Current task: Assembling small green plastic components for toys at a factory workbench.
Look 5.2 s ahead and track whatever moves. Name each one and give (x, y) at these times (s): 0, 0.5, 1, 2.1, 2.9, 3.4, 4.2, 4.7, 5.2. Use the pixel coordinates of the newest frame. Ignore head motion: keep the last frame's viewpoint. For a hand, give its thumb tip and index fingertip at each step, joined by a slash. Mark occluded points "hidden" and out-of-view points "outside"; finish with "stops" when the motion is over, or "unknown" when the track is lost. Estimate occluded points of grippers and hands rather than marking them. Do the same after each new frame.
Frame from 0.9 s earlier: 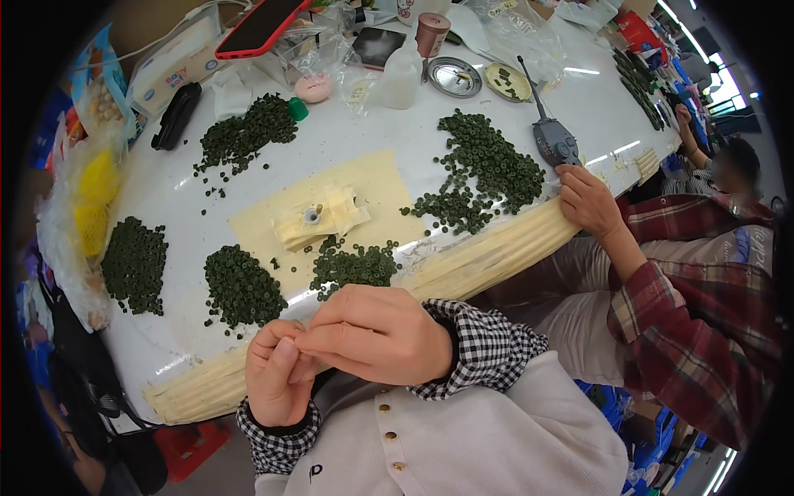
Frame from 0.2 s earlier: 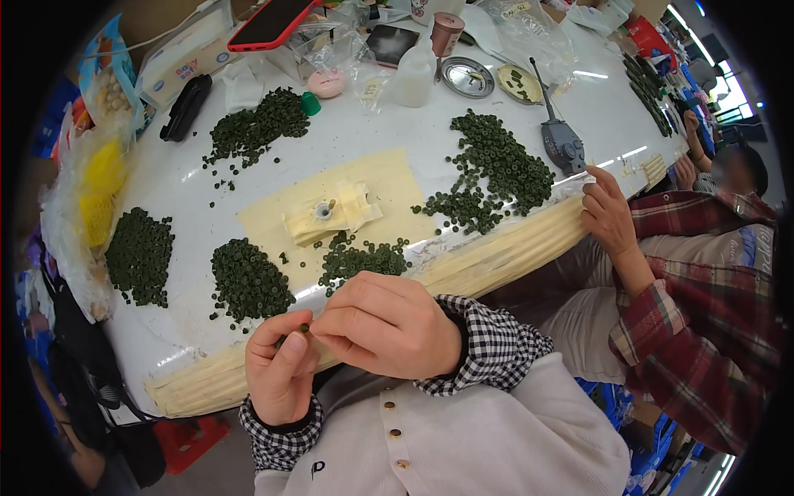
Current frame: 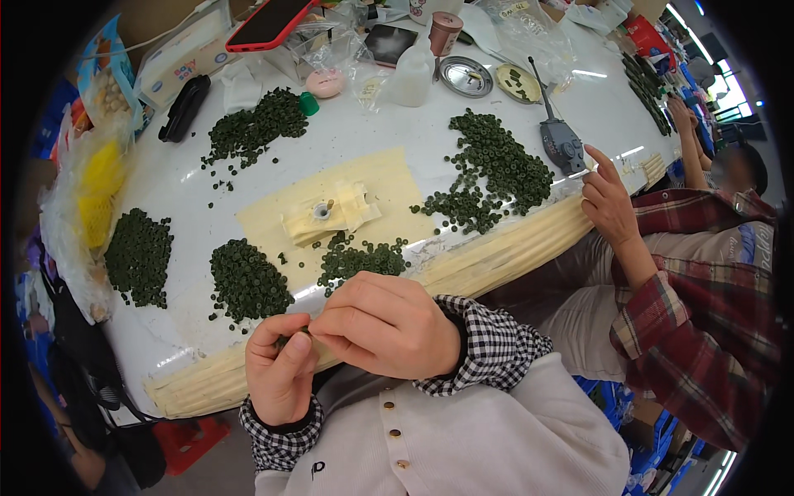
small green plastic wheel: (306, 330) (307, 330) (312, 331) (333, 320) (333, 316) (339, 329) (340, 323) (336, 315) (338, 332)
handful of small green plastic parts: (280, 342) (283, 341) (287, 343) (295, 339) (293, 339) (302, 340) stops
left hand: (298, 336)/(301, 310) (300, 335)/(301, 319) (308, 345)/(302, 323) (330, 335)/(320, 318) (333, 327)/(323, 310) (334, 337)/(333, 322) (332, 327)/(338, 318) (331, 326)/(335, 314) (328, 342)/(326, 334)
right hand: (330, 330)/(330, 322) (333, 334)/(329, 322) (336, 329)/(337, 317) (351, 319)/(341, 310) (355, 322)/(339, 310) (355, 328)/(340, 317) (353, 322)/(345, 314) (345, 313)/(340, 307) (348, 325)/(339, 320)

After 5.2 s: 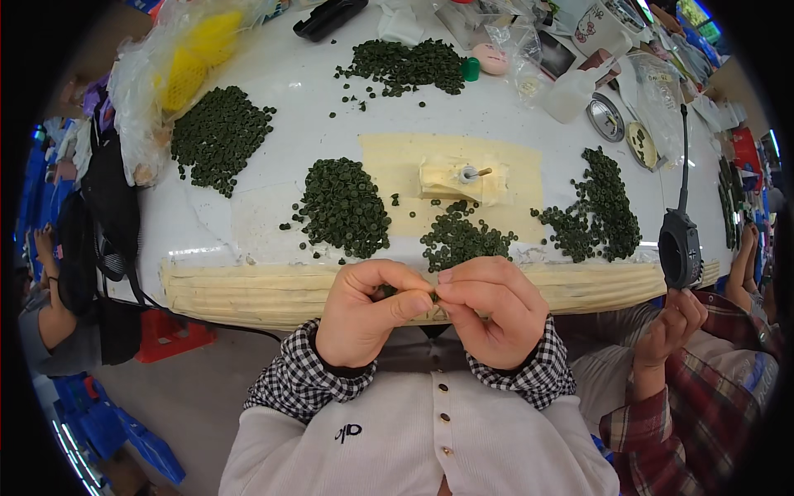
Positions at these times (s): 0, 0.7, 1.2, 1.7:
small green plastic wheel: (434, 296) (434, 297) (436, 294) (361, 241)
handful of small green plastic parts: (386, 291) (382, 295) (378, 301) (308, 265)
left hand: (419, 302)/(420, 293) (427, 301)/(429, 295) (423, 301)/(428, 291) (353, 249)/(354, 244)
right hand: (442, 294)/(446, 285) (450, 299)/(455, 287) (450, 296)/(451, 285) (483, 286)/(487, 269)

